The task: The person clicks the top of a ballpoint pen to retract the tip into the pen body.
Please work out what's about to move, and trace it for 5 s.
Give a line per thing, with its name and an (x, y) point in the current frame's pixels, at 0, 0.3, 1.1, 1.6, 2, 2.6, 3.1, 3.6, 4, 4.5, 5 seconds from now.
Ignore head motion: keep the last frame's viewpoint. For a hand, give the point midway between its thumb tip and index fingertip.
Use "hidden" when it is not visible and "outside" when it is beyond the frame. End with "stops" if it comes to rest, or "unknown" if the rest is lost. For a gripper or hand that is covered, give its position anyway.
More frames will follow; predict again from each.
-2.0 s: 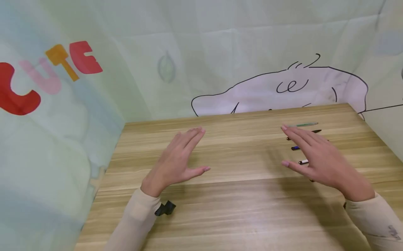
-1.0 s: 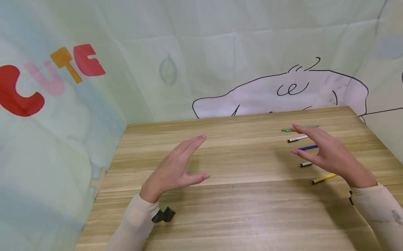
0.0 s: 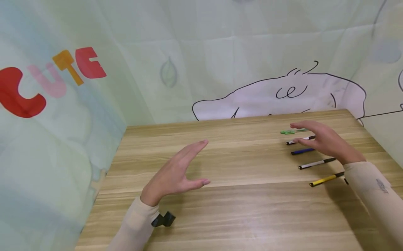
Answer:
green ballpoint pen: (298, 130) (298, 130) (298, 130) (299, 131) (297, 132) (297, 129) (296, 128) (295, 130) (292, 134) (289, 139) (280, 142)
right hand: (284, 134) (284, 132) (285, 132) (286, 132) (286, 132) (289, 129) (287, 128) (284, 130) (280, 132) (274, 135) (268, 136)

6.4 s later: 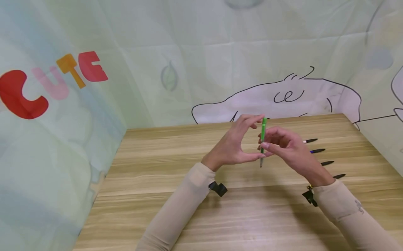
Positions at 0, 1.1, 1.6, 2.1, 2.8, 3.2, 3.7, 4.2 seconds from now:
green ballpoint pen: (263, 142) (260, 142) (261, 142) (260, 142) (259, 143) (261, 142) (265, 140) (274, 139)
left hand: (255, 136) (254, 137) (253, 137) (253, 136) (253, 137) (249, 133) (235, 134) (220, 141)
right hand: (253, 142) (251, 141) (251, 140) (249, 140) (249, 140) (250, 140) (254, 138) (263, 137)

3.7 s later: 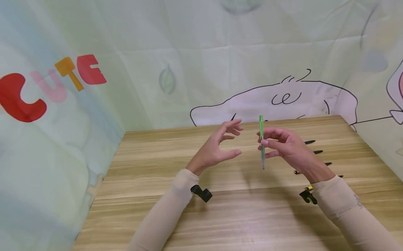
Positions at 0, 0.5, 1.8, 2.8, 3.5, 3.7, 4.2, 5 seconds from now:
green ballpoint pen: (263, 142) (272, 141) (290, 132) (294, 136) stops
white and black ballpoint pen: (308, 142) (308, 142) (308, 142) (308, 142) (308, 142) (308, 142) (308, 142) (299, 146)
left hand: (233, 136) (218, 143) (195, 154) unknown
right hand: (252, 140) (261, 139) (277, 131) (282, 137) (281, 137) (281, 135) (284, 136) (286, 143)

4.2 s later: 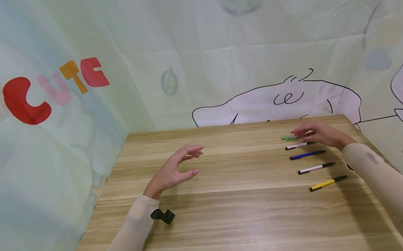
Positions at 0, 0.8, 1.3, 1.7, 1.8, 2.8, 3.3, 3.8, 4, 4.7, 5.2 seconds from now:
white and black ballpoint pen: (302, 144) (301, 145) (302, 145) (302, 146) (302, 146) (302, 139) (301, 137) (298, 136) (296, 136) (285, 136) (279, 136)
left hand: (194, 159) (194, 160) (194, 161) (193, 161) (193, 161) (196, 160) (200, 156) (205, 151) (207, 150) (216, 142) (223, 139)
right hand: (286, 136) (289, 143) (290, 144) (291, 146) (291, 146) (290, 139) (289, 136) (286, 134) (286, 134) (275, 135) (269, 135)

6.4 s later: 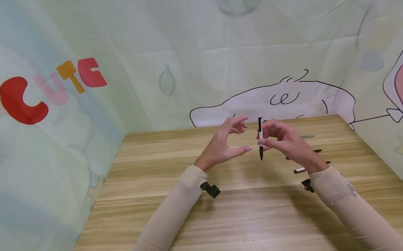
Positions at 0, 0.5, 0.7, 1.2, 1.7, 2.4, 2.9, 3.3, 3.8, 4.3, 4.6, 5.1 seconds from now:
white and black ballpoint pen: (261, 138) (257, 139) (255, 140) (254, 140) (253, 140) (253, 140) (255, 137) (261, 137) (271, 139) (277, 138) (282, 138) (289, 139)
left hand: (241, 133) (245, 133) (245, 133) (246, 134) (247, 133) (246, 133) (238, 131) (227, 137) (214, 146) (204, 150) (200, 152) (196, 154)
right hand: (252, 137) (248, 138) (247, 138) (244, 138) (244, 137) (244, 137) (246, 136) (250, 137) (260, 139) (267, 138) (272, 138) (278, 137)

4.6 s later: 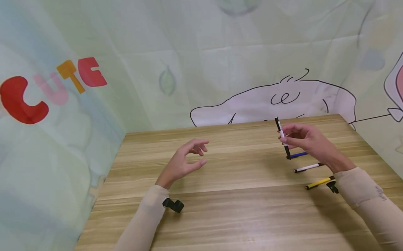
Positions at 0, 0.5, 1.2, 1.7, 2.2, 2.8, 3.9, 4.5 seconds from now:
white and black ballpoint pen: (283, 138) (290, 138) (295, 138) (297, 139) (300, 141) (300, 143) (297, 146) (297, 146)
left hand: (200, 152) (197, 154) stops
right hand: (273, 137) (278, 136) (282, 136) (284, 138) (287, 140) (288, 143) (288, 141) (291, 152)

